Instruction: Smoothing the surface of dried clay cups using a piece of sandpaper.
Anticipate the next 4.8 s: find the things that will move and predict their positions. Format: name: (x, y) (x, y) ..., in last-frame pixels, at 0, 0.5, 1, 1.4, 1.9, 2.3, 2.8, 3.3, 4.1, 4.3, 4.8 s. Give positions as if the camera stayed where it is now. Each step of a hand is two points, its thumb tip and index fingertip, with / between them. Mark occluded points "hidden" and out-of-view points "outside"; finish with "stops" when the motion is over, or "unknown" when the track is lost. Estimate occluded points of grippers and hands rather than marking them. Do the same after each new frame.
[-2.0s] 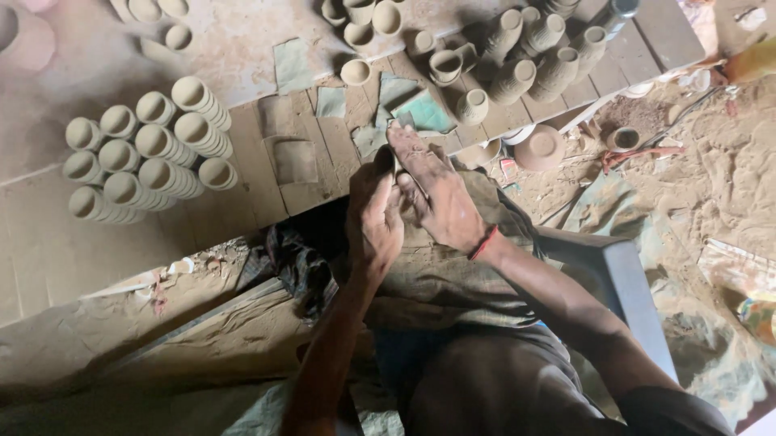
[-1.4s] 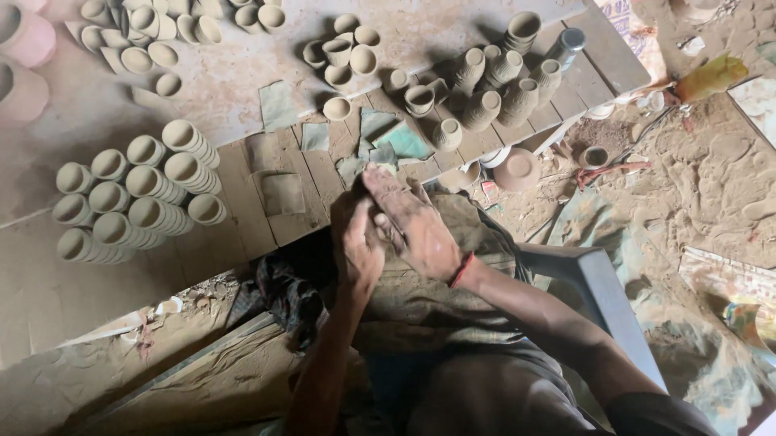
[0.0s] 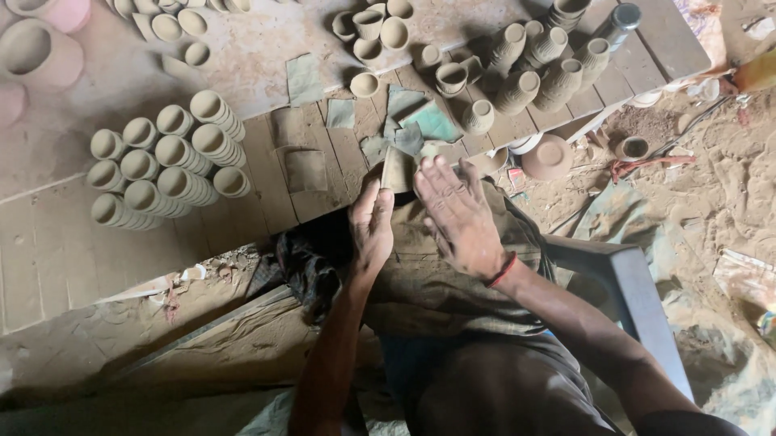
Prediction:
small dried clay cup: (396, 171) (400, 175) (389, 180) (402, 182) (405, 184) (426, 198) (408, 194) (409, 197) (414, 207) (412, 208) (397, 204)
large pale green sandpaper piece with dark face: (436, 170) (420, 171) (461, 176) (491, 180) (476, 180) (439, 170) (462, 190) (466, 191) (436, 208) (416, 198) (383, 171)
left hand: (386, 193)/(388, 176) (393, 190)/(393, 176) (373, 189)/(381, 183) (419, 200)/(376, 163) (390, 201)/(394, 166) (440, 222)/(414, 172) (428, 211)/(388, 174) (431, 221)/(395, 175) (431, 205)/(414, 191) (406, 199)/(407, 190) (377, 208)/(403, 202)
right hand: (426, 216)/(422, 172) (421, 202)/(416, 154) (564, 202)/(575, 147) (507, 186)/(505, 154) (476, 210)/(482, 165) (455, 204)/(451, 169) (486, 186)/(469, 170) (492, 188)/(473, 174) (466, 199)/(429, 193) (427, 229)/(420, 182) (384, 238)/(370, 180)

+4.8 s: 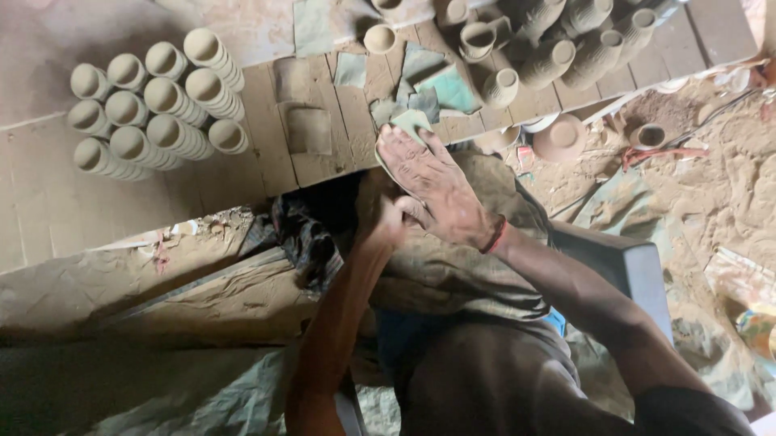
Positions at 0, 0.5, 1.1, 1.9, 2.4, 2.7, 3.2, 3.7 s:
small dried clay cup: (407, 174) (393, 169) (310, 153) (292, 152) (301, 149) (301, 148) (307, 148) (329, 145)
large pale green sandpaper piece with dark face: (407, 138) (466, 168) (397, 127) (326, 120) stops
worn grey-green sandpaper scrap: (384, 113) (384, 113) (384, 113) (384, 113) (384, 113) (384, 113) (390, 111) (375, 98)
small blue-green sandpaper square: (350, 69) (350, 69) (350, 69) (350, 69) (348, 77) (357, 86) (351, 83) (351, 83)
left hand: (382, 175)/(410, 171) (412, 156)/(400, 151) (279, 145)/(312, 146) (262, 150)/(292, 143) (275, 143)/(303, 142) (276, 143)/(302, 143) (280, 142)/(307, 142) (300, 130)/(324, 123)
right hand: (396, 211)/(385, 145) (478, 183)/(466, 156) (393, 170)/(385, 132) (359, 96)/(356, 70) (356, 91)/(352, 53) (369, 83)/(370, 48) (387, 119)/(385, 103) (385, 84)/(392, 87)

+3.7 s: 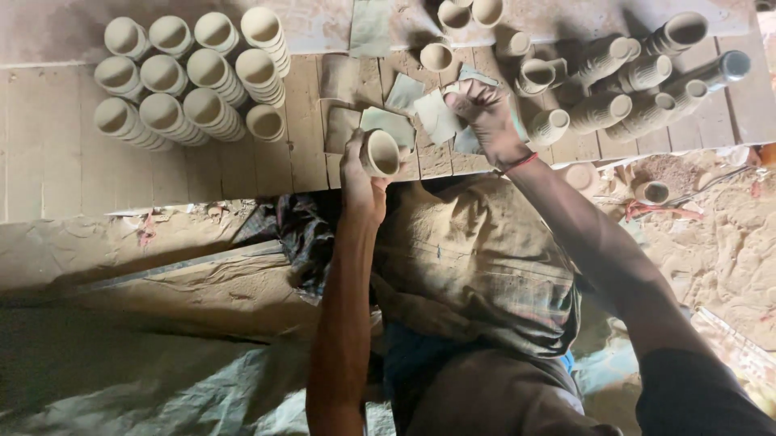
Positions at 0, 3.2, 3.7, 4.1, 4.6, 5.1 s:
small dried clay cup: (380, 154) (396, 169) (396, 168) (399, 168) (437, 191) (425, 194)
worn grey-green sandpaper scrap: (436, 116) (427, 130) (427, 130) (427, 130) (469, 148) (483, 154)
left hand: (355, 133)/(378, 130) (399, 139)/(404, 140) (398, 140)/(403, 138) (403, 138)/(410, 142) (437, 159)/(446, 165) (409, 159)/(439, 169)

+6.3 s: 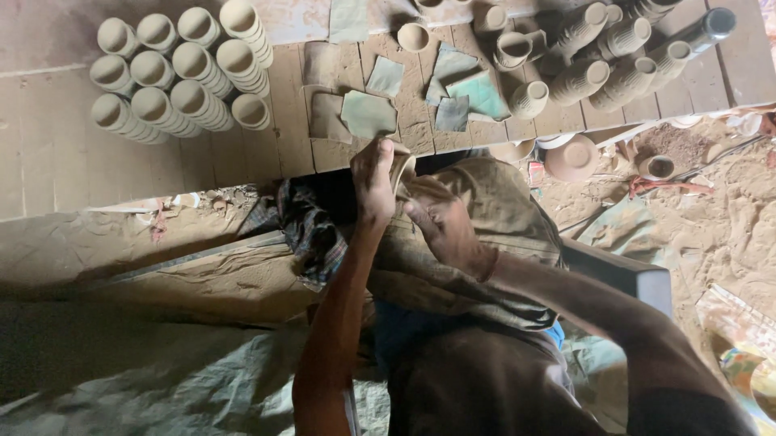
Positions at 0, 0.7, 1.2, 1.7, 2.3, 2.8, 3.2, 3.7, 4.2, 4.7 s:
small dried clay cup: (401, 168) (400, 174) (402, 179) (401, 180) (416, 176) (418, 177) (414, 188) (408, 175) (414, 182) (392, 176)
worn grey-green sandpaper scrap: (428, 195) (438, 186) hidden hidden hidden (437, 202) (437, 184) (433, 196) (430, 206) (460, 161)
left hand: (382, 144)/(404, 155) (378, 140)/(399, 150) (391, 151)/(404, 159) (395, 161)/(403, 156) (405, 149)/(418, 153) (397, 147)/(420, 157) (411, 169)/(415, 157) (398, 154)/(416, 162) (404, 154)/(421, 165) (367, 154)/(390, 149)
right hand: (415, 205)/(409, 204) (448, 171)/(425, 164) (413, 217)/(417, 221) (414, 208)/(413, 210) (427, 214)/(415, 201) (428, 204)/(420, 189) (436, 175)/(421, 182) (416, 208)/(415, 207) (455, 184)/(432, 180) (460, 178)/(448, 164)

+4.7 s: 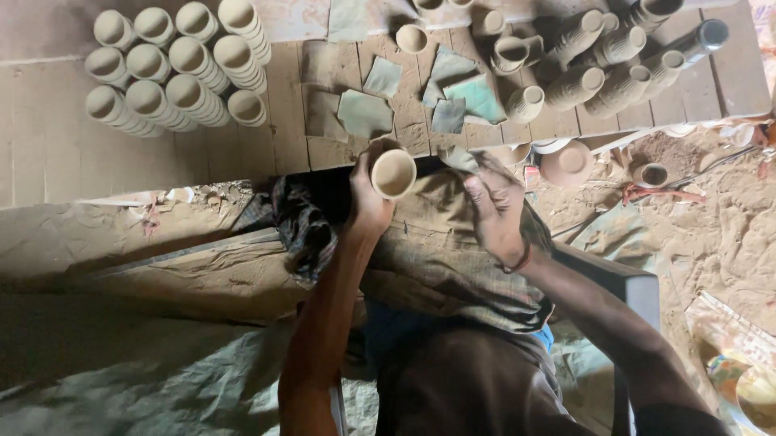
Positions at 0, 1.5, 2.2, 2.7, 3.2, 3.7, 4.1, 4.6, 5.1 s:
small dried clay cup: (393, 173) (410, 182) (413, 175) (418, 177) (402, 172) (402, 181) (412, 181) (413, 180) (414, 172)
worn grey-green sandpaper scrap: (461, 160) (427, 209) hidden hidden (435, 172) (417, 205) (443, 189) (449, 178) (455, 166)
left hand: (368, 150)/(391, 145) (398, 155)/(417, 164) (410, 156)/(417, 156) (404, 155)/(421, 159) (386, 141)/(406, 148) (386, 148)/(407, 157) (411, 169)/(417, 158) (414, 167)/(415, 160) (407, 152)/(417, 157)
right hand: (461, 176)/(449, 161) (423, 213)/(410, 209) (422, 202)/(412, 200) (430, 201)/(419, 194) (459, 166)/(449, 164) (421, 200)/(402, 193) (421, 196)/(413, 193) (423, 222)/(418, 218) (415, 210)/(410, 202)

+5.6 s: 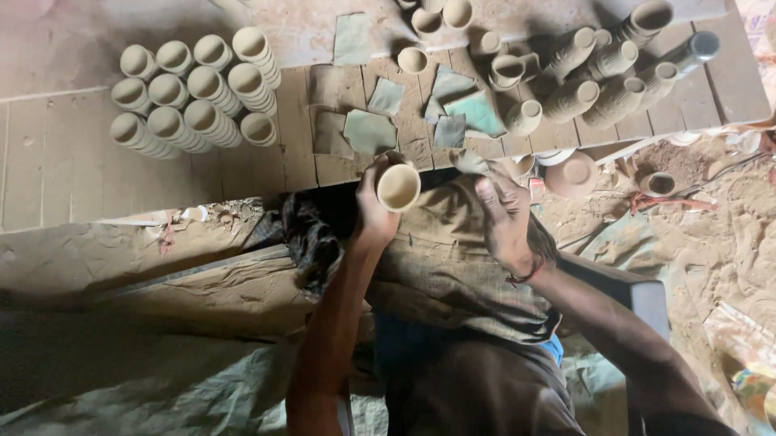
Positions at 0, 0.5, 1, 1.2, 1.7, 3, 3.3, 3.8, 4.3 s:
small dried clay cup: (398, 187) (412, 197) (411, 191) (404, 199) (402, 189) (407, 194) (395, 185) (406, 200) (411, 191)
worn grey-green sandpaper scrap: (470, 162) (418, 191) (418, 196) (417, 198) (417, 202) (419, 207) (457, 174) hidden hidden
left hand: (378, 161)/(398, 160) (396, 167)/(416, 173) (396, 170)/(417, 173) (387, 166)/(410, 172) (382, 167)/(403, 170) (394, 168)/(413, 177) (375, 158)/(393, 161) (394, 178)/(410, 176) (397, 163)/(415, 172)
right hand: (476, 183)/(458, 173) (417, 236)/(402, 212) (415, 238)/(402, 221) (419, 228)/(401, 214) (434, 202)/(426, 201) (421, 234)/(408, 218) (457, 203)/(445, 190) (412, 235)/(405, 223) (424, 225)/(408, 209)

